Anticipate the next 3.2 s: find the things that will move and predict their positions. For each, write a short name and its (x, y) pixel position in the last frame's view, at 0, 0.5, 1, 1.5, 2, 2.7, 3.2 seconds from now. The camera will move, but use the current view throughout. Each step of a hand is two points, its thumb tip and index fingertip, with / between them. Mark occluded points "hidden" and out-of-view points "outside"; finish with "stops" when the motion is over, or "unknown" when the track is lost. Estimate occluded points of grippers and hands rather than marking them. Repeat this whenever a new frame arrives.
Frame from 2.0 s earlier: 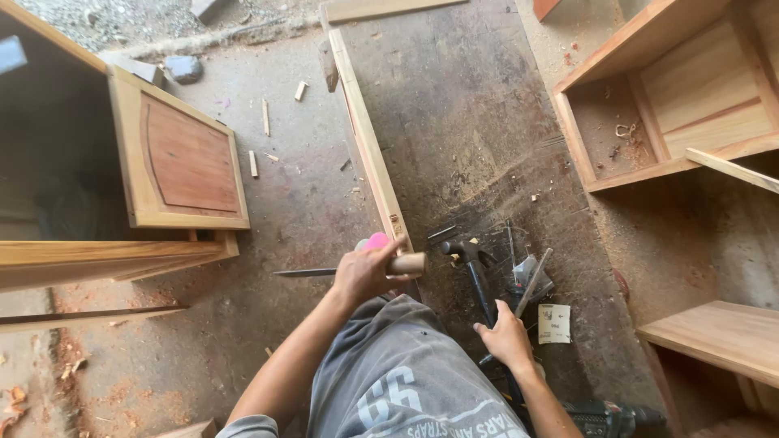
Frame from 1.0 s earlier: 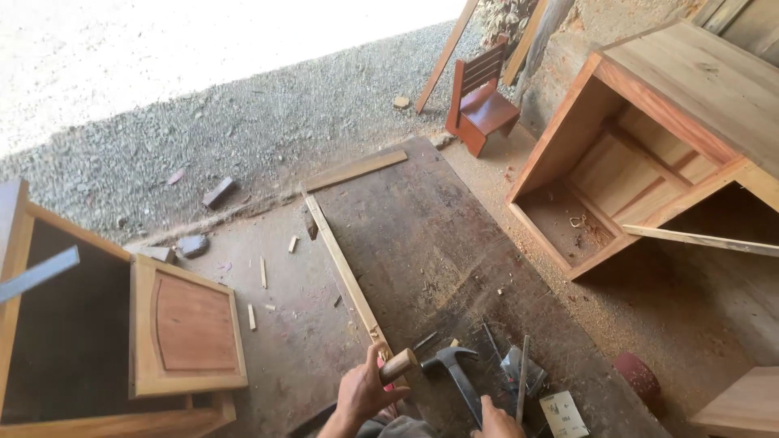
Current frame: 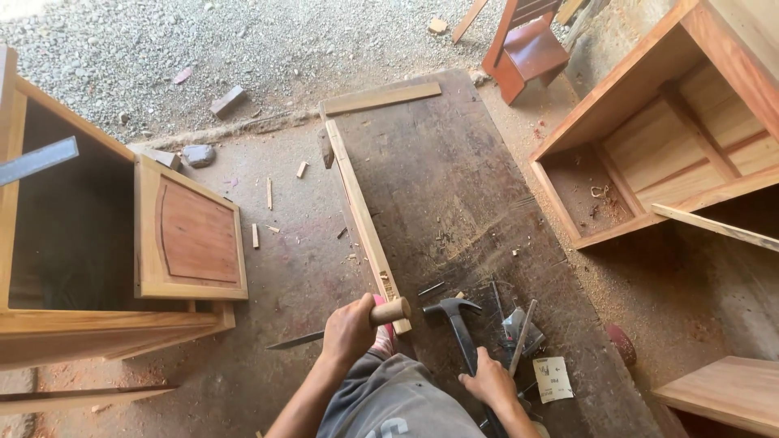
wooden-handled chisel: (343, 327) (368, 333) (373, 341) (372, 343) (375, 345) (388, 331) (408, 348)
black claw hammer: (467, 348) (468, 348) (467, 346) (467, 344) (466, 343) (469, 348) (490, 338)
left hand: (372, 314)/(369, 310) (398, 333)/(392, 321) (401, 336)/(397, 329) (401, 341)/(397, 331) (407, 343)/(401, 334) (409, 344)/(409, 318) (430, 364)/(437, 347)
right hand: (462, 377)/(480, 358) (461, 375)/(479, 358) (460, 373)/(479, 357) (461, 373)/(479, 357) (460, 371)/(479, 356) (463, 376)/(483, 360) (484, 370)/(490, 362)

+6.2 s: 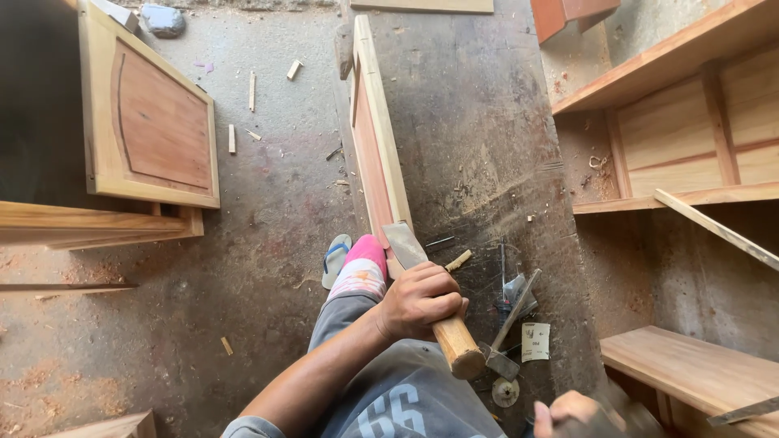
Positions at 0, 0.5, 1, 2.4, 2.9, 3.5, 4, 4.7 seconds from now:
wooden-handled chisel: (431, 296) (379, 244) (332, 233) (355, 186) (356, 189) (357, 184) (366, 186) hidden
black claw hammer: hidden (521, 362) (508, 344) (502, 330) (499, 330) (496, 332) (513, 301) (456, 212)
left hand: (468, 309)/(456, 303) (420, 223)/(398, 220) (377, 250)/(368, 212) (381, 159)/(371, 172) (382, 161)/(372, 175) (380, 152)/(369, 167) (401, 158)/(387, 171) (375, 184)/(374, 173)

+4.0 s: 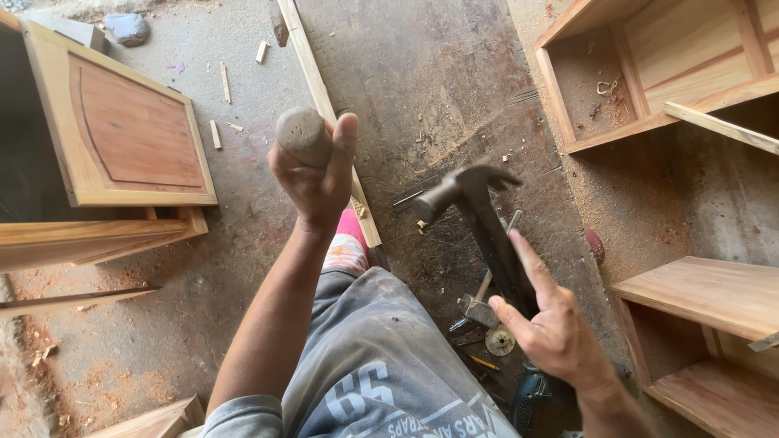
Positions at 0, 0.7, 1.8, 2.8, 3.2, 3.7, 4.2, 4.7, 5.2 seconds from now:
wooden-handled chisel: (316, 158) hidden (317, 139) (304, 189) (294, 189) (290, 173) (291, 153) (294, 150) (297, 146)
black claw hammer: (502, 253) (394, 173) (397, 26) (422, 197) (419, 206) (423, 208) (414, 195) (398, 179) (395, 205)
left hand: (346, 122)/(338, 138) (339, 153)/(335, 142) (339, 131)/(335, 133) (346, 181)/(301, 171) (340, 179)/(304, 166) (327, 156)/(303, 154) (323, 154)/(318, 157) (351, 177)/(349, 193) (356, 161)/(343, 157)
right hand: (497, 301)/(513, 237) (444, 243)/(407, 149) (469, 192)/(481, 12) (465, 280)/(442, 184) (465, 288)/(444, 193) (467, 294)/(446, 198) (471, 292)/(450, 193) (457, 259)/(444, 167) (446, 274)/(411, 183)

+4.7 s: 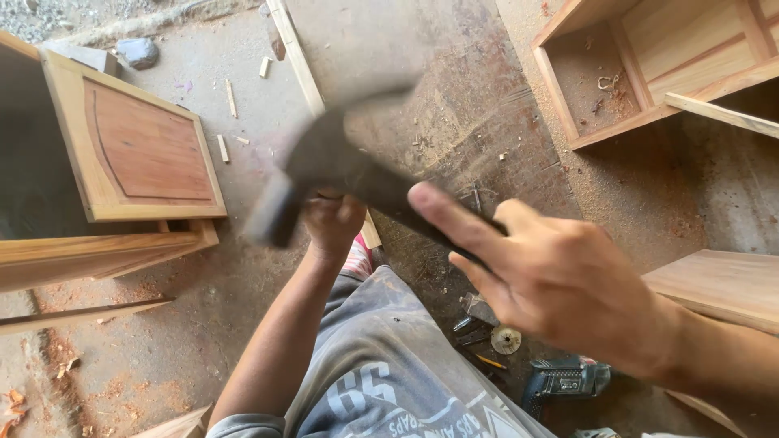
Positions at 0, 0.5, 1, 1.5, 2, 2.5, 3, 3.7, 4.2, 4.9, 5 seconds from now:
wooden-handled chisel: (293, 165) (296, 162) (299, 159) (304, 157) (349, 166) (340, 152) (324, 137) (361, 228) (404, 265) (400, 269) (398, 269)
black claw hammer: (396, 195) (395, 219) (463, 218) (470, 203) (570, 130) (482, 117) (447, 145) (569, 232) (612, 358) (604, 385) (603, 388)
left hand: (352, 188)/(350, 204) (355, 173)/(342, 170) (332, 145)/(327, 159) (340, 141)/(336, 158) (378, 147)/(373, 145) (367, 135)/(359, 141) (366, 155)/(361, 147) (380, 229)/(362, 199) (446, 286)/(446, 279) (442, 284)/(434, 280) (439, 284)/(434, 279)
right hand: (459, 271)/(440, 182) (450, 285)/(409, 196) (494, 291)/(481, 187) (505, 288)/(501, 178) (551, 233)/(570, 121) (490, 188)/(452, 59) (493, 227)/(446, 113) (538, 267)/(552, 254) (558, 323)/(585, 325) (545, 352)/(572, 354) (544, 353)/(572, 356)

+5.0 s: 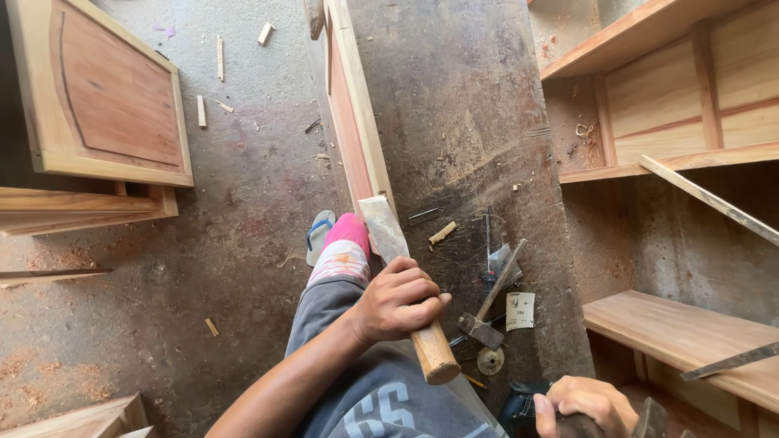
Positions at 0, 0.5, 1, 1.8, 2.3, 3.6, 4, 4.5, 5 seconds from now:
wooden-handled chisel: (408, 286) (418, 286) (413, 284) (352, 144) (342, 139) (362, 168) (343, 139) (359, 165) (352, 172)
black claw hammer: (594, 428) (591, 427) (580, 432) (516, 288) (516, 282) (456, 190) (528, 192) (549, 187) (515, 214)
left hand: (447, 307)/(445, 301) (457, 310)/(453, 304) (452, 304)/(453, 297) (385, 133)/(374, 156) (374, 126)/(364, 133) (392, 160)/(391, 154) (361, 135)/(367, 131) (375, 150)/(363, 127) (387, 175)/(382, 163)
right hand: (537, 388)/(568, 394) (533, 390)/(562, 394) (524, 390)/(553, 394) (511, 337)/(537, 264) (507, 327)/(531, 252) (472, 239)/(466, 150) (508, 239)/(524, 139) (519, 250)/(555, 147) (488, 247)/(500, 164)

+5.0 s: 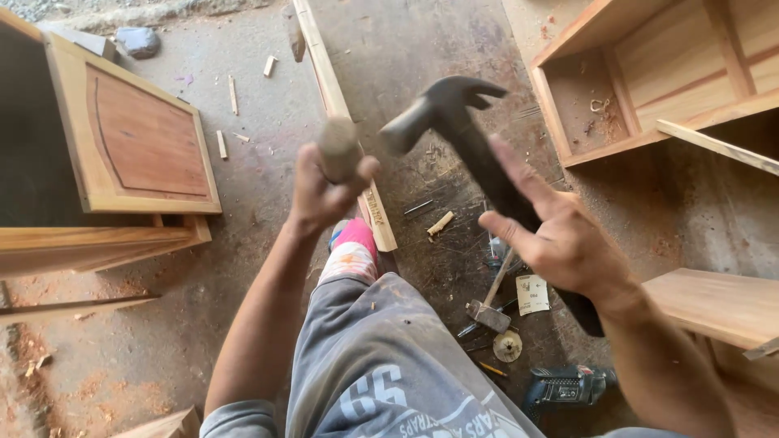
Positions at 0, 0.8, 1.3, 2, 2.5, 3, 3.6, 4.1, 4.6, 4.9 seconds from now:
wooden-handled chisel: (341, 170) (215, 146) (190, 64) outside outside outside outside outside outside outside
black claw hammer: (502, 192) (479, 278) (474, 265) (458, 265) (462, 269) (465, 266) (460, 42) outside outside outside
left hand: (374, 169)/(369, 157) (239, 116)/(219, 120) (231, 43)/(213, 56) outside outside outside outside outside outside outside
right hand: (479, 228)/(483, 144) (465, 300)/(480, 253) (459, 276)/(476, 234) (454, 300)/(478, 252) (464, 307)/(482, 265) (471, 306)/(485, 261) (455, 89)/(477, 44) outside outside outside

